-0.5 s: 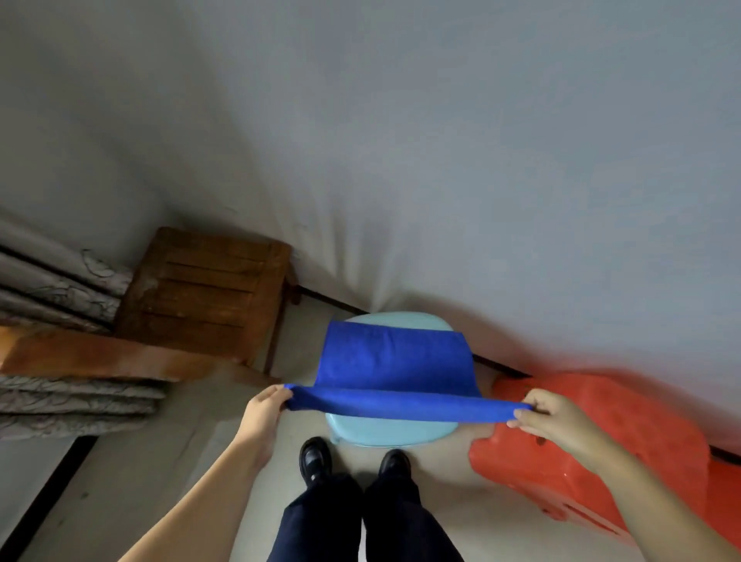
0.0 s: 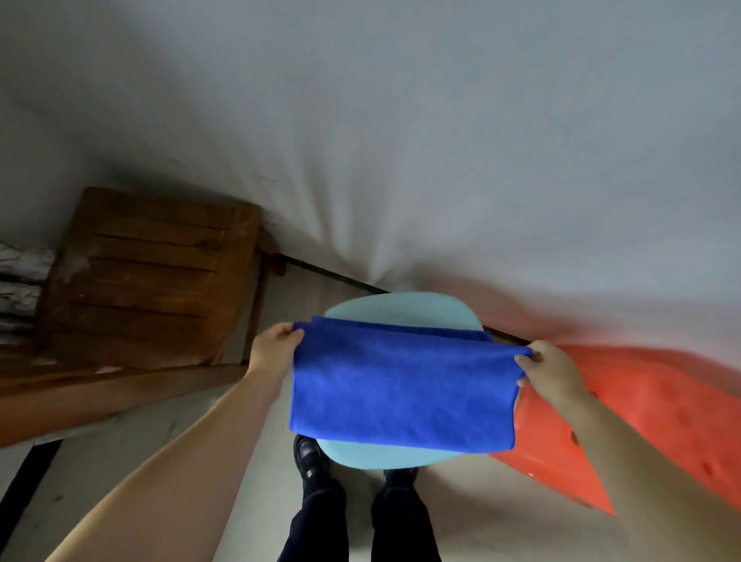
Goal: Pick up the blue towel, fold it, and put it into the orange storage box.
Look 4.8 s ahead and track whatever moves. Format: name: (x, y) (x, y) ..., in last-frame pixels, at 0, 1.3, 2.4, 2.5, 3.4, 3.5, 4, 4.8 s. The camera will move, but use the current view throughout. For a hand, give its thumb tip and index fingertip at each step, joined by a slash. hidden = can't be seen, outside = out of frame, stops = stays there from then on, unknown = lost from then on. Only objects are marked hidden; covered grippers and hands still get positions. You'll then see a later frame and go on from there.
blue towel: (404, 386) (360, 361) (416, 373) (429, 371) hidden hidden hidden hidden
left hand: (301, 330)/(308, 331) (285, 340)/(317, 351) (393, 361)/(403, 361) (406, 364)/(412, 356) outside unknown
right hand: (521, 358)/(520, 362) (326, 347)/(336, 340) (460, 360)/(432, 369) (486, 362)/(463, 355) unknown

